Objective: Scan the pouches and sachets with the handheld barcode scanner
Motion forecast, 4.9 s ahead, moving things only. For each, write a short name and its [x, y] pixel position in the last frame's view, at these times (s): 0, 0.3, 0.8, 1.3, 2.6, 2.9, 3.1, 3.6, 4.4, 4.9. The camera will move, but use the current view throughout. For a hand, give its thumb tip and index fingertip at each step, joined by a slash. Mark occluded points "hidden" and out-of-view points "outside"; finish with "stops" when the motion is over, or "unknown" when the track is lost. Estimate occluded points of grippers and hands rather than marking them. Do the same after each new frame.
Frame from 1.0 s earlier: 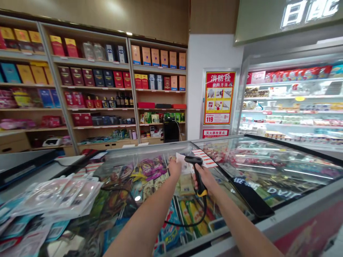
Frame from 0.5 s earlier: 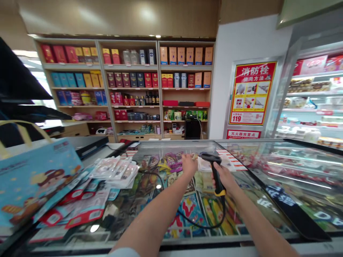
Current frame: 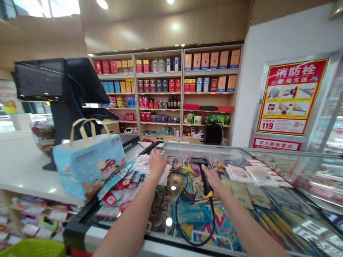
black and yellow barcode scanner: [204, 175] [191, 179] [193, 180] [191, 181] [239, 179] [268, 182] [272, 183] [250, 181] [196, 177] [200, 180]
clear white sachet: hidden [147, 161] [150, 151] [166, 162] [220, 160] [236, 165] [247, 169] [239, 172] stops
left hand: [165, 157]/[162, 153] [150, 165]/[140, 161] [151, 154]/[150, 151] [165, 161]/[165, 158] [216, 163]/[214, 160] unknown
right hand: [202, 165]/[202, 177] [188, 169]/[188, 179] [189, 171]/[190, 184] [188, 173]/[190, 184] [235, 169]/[235, 178] [263, 172]/[263, 180] [267, 173]/[266, 180] [247, 172]/[247, 180] [194, 169]/[195, 179] [197, 171]/[198, 181]

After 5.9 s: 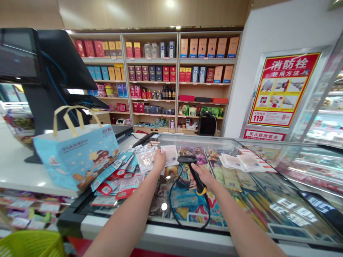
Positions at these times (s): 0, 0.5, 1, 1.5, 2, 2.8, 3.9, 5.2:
black and yellow barcode scanner: [193, 170] [194, 169] [230, 166] [260, 167] [244, 167] [189, 166] [194, 166] [228, 167]
clear white sachet: [169, 155] [170, 155] [211, 151] [240, 157] [233, 160] [233, 160] [233, 160] hidden
clear white sachet: [146, 159] [146, 159] [146, 159] [146, 159] [146, 159] hidden [173, 150] hidden
left hand: [163, 152]/[164, 151] [164, 152]/[165, 152] [210, 154]/[210, 151] [226, 155]/[224, 149] [211, 154]/[209, 148] unknown
right hand: [190, 163]/[190, 172] [190, 162]/[191, 173] [226, 158]/[225, 164] [256, 158]/[253, 164] [242, 158]/[239, 164] [187, 158]/[187, 169] [191, 159]/[191, 165] [226, 158]/[224, 164]

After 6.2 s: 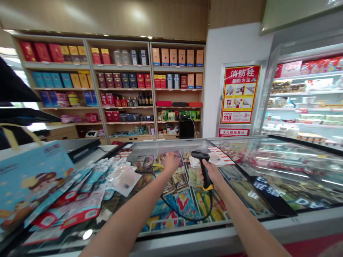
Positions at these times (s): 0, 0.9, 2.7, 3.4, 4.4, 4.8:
black and yellow barcode scanner: [204, 167] [165, 174] [196, 168] [227, 166] [166, 169] [161, 175]
clear white sachet: [125, 181] hidden hidden [213, 151] [208, 159] [208, 159]
clear white sachet: hidden hidden [121, 174] [121, 174] [128, 173] [134, 167]
right hand: [201, 159]/[199, 165] [160, 166]/[161, 173] [192, 160]/[192, 166] [225, 157]/[223, 162] [164, 160]/[164, 171] [157, 167]/[157, 175]

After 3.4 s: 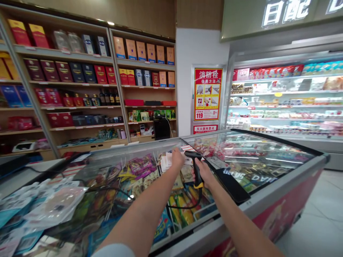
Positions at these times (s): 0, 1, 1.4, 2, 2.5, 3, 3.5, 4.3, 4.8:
black and yellow barcode scanner: [196, 166] [127, 185] [120, 194] [120, 196] [120, 195] [142, 181] [183, 168] [171, 174] [122, 189]
clear white sachet: [184, 152] [178, 163] [178, 163] [178, 163] [178, 163] [178, 163] hidden hidden hidden
clear white sachet: [58, 205] [72, 200] [84, 189] [101, 175] [104, 174] [130, 166] [154, 162] [183, 158] [183, 158]
clear white sachet: hidden hidden [57, 212] [57, 212] [57, 212] [57, 212] [57, 212] [57, 212] [67, 208]
left hand: [181, 157]/[178, 149] [75, 209]/[62, 192] [76, 190]/[72, 191] [89, 183]/[87, 184] [90, 183]/[89, 184] [119, 170]/[117, 173] unknown
right hand: [194, 158]/[192, 163] [124, 174]/[124, 188] [114, 184]/[116, 194] [115, 187]/[118, 196] [114, 188]/[118, 198] [138, 172]/[139, 184] [180, 159]/[179, 166] [166, 165]/[167, 173] [120, 178]/[120, 193]

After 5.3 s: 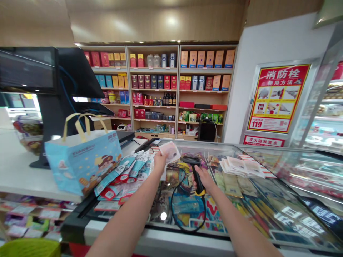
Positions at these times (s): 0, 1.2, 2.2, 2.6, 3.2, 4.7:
black and yellow barcode scanner: [196, 172] [195, 176] [273, 173] [274, 174] [260, 173] [197, 174]
clear white sachet: [169, 151] [172, 159] [246, 157] [248, 159] [240, 163] [240, 163]
clear white sachet: hidden [154, 168] [154, 168] [154, 168] [154, 168] [173, 156]
left hand: [167, 154]/[167, 152] [167, 158]/[168, 158] [240, 158]/[238, 156] [252, 170]/[252, 162] [238, 163]/[233, 155] [173, 158]/[173, 159]
right hand: [193, 165]/[193, 176] [191, 168]/[192, 179] [272, 164]/[267, 170] [274, 165]/[267, 171] [257, 164]/[253, 171] [194, 168]/[194, 176]

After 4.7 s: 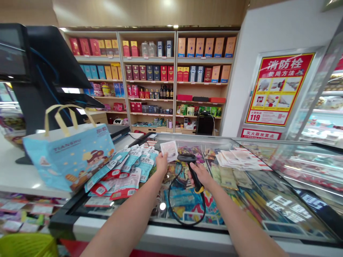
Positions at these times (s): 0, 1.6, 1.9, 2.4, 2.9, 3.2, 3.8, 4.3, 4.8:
black and yellow barcode scanner: [192, 169] [250, 163] [256, 166] [238, 168] [199, 166] [195, 171] stops
clear white sachet: [169, 151] hidden [233, 149] [239, 159] stops
red and white pouch: [125, 187] [125, 187] [125, 187] [125, 187] [125, 187] [132, 187] [153, 173] [154, 173] [165, 179]
bunch of blue and red pouches: [122, 167] [122, 167] [122, 167] [122, 167] [124, 168] [133, 165] stops
right hand: [189, 163]/[189, 170] [248, 153]/[245, 160] [253, 157]/[249, 162] [235, 160]/[234, 167] [197, 157]/[197, 169] [192, 162]/[192, 173] [191, 163]/[192, 178] [191, 164]/[191, 172] [191, 164]/[191, 171]

